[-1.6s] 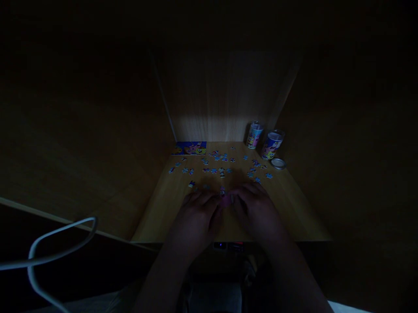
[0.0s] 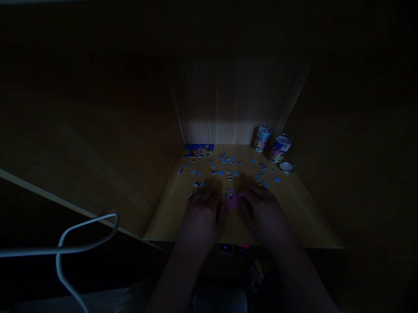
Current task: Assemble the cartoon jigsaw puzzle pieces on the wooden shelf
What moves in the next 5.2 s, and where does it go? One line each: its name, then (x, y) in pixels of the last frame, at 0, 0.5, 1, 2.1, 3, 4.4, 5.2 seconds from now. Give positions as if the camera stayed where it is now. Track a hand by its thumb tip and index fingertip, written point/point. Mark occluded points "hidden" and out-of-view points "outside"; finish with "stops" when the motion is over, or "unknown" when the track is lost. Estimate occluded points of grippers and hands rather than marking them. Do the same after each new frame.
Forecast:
left hand: (222, 204)/(223, 199) (222, 203)/(223, 201) (222, 204)/(222, 199) (222, 203)/(222, 200) (229, 213)/(225, 222) stops
right hand: (241, 200)/(236, 200) (240, 200)/(237, 200) (240, 200)/(237, 200) (241, 200)/(236, 199) (246, 198)/(241, 198) (254, 192)/(250, 189) (255, 192)/(250, 192)

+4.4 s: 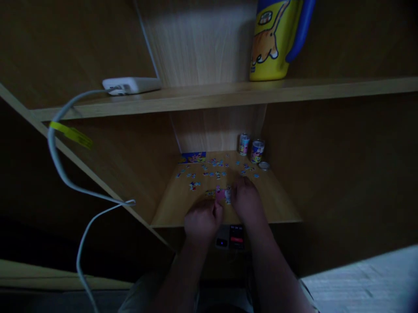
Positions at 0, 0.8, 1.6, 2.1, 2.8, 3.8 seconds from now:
left hand: (215, 203)/(213, 210) (215, 204)/(213, 212) (217, 208)/(217, 217) (211, 201)/(209, 212) stops
right hand: (237, 187)/(234, 185) (237, 186)/(234, 187) (236, 191)/(235, 192) (241, 189)/(237, 192) (237, 190)/(234, 195) (262, 185)/(260, 183)

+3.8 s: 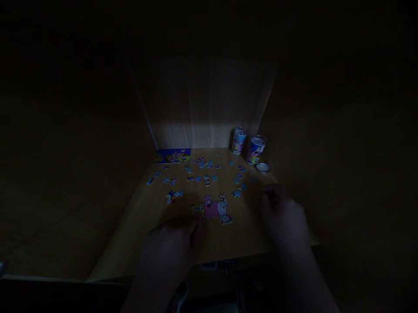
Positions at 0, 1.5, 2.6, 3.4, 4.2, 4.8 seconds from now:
yellow patterned puzzle piece: hidden hidden hidden (214, 220) (197, 211) (200, 216)
left hand: (197, 222)/(193, 238) (198, 221)/(194, 237) (198, 223)/(194, 237) (207, 233)/(208, 215) (196, 218)/(195, 208) (203, 222)/(199, 211)
right hand: (266, 195)/(262, 192) (243, 191)/(243, 172) (249, 199)/(250, 200) (214, 215)/(212, 213) (225, 209)/(224, 206) (214, 214)/(214, 215)

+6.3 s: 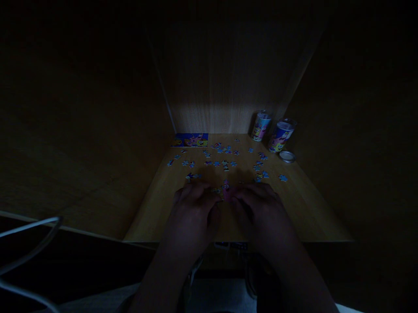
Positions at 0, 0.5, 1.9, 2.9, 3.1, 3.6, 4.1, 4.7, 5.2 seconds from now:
yellow and blue puzzle piece: hidden hidden hidden (233, 195) (224, 202) (207, 187) (214, 196) (218, 196) hidden
left hand: (211, 205)/(222, 203) (196, 194)/(207, 188) (201, 198)/(210, 188) (225, 204)/(227, 194) (225, 205)/(231, 196) (205, 192)/(207, 186) (212, 202)/(217, 193) (213, 202)/(220, 200) (216, 202)/(222, 202)
right hand: (234, 200)/(230, 201) (234, 199)/(229, 200) (268, 192)/(260, 183) (240, 197)/(238, 197) (231, 203)/(230, 203) (247, 193)/(245, 193) (236, 196)/(234, 198) (233, 198)/(231, 200) (231, 200)/(228, 201)

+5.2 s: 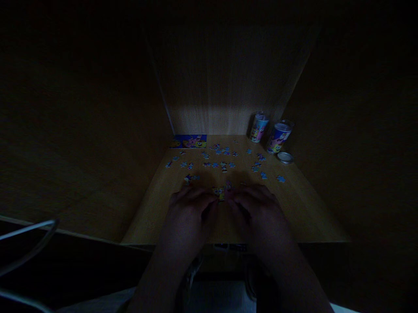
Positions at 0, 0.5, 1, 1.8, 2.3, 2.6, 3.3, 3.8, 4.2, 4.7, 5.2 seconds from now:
blue puzzle piece with pink marking: (196, 177) (196, 177) (196, 177) (196, 177) (196, 177) (197, 181) (200, 190) (202, 197) (200, 192) (198, 187) (196, 182)
left hand: (214, 203)/(221, 204) (206, 203)/(220, 203) (208, 202)/(219, 201) (204, 198)/(209, 192) (202, 193)/(191, 179) (210, 197)/(209, 177) (199, 191)/(207, 175) (188, 202)/(205, 193) (207, 201)/(209, 205) (195, 196)/(198, 188) (180, 193)/(186, 190)
right hand: (230, 202)/(226, 203) (279, 191)/(272, 184) (253, 195)/(257, 195) (262, 191)/(260, 190) (251, 197)/(247, 197) (249, 197)/(246, 198) (244, 202)/(237, 200) stops

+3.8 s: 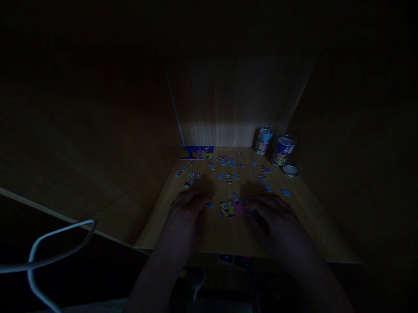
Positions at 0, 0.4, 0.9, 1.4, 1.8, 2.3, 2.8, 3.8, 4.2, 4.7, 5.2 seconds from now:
blue puzzle piece with pink marking: (209, 206) (207, 202) (205, 197) (204, 192) hidden hidden hidden hidden hidden hidden hidden
left hand: (195, 210)/(212, 203) (213, 211)/(215, 214) (202, 205)/(205, 197) (188, 201)/(194, 198) (204, 204)/(210, 191) (206, 204)/(210, 196) (208, 204)/(212, 201) (207, 216)/(226, 208) (215, 218)/(226, 213) stops
right hand: (248, 214)/(242, 211) (248, 214)/(243, 213) (249, 215)/(243, 213) (249, 214)/(243, 212) (248, 215)/(242, 212) (249, 214)/(243, 211) (249, 213)/(243, 210) (260, 202)/(253, 198) (268, 177)/(263, 168) (262, 165)/(260, 162) unknown

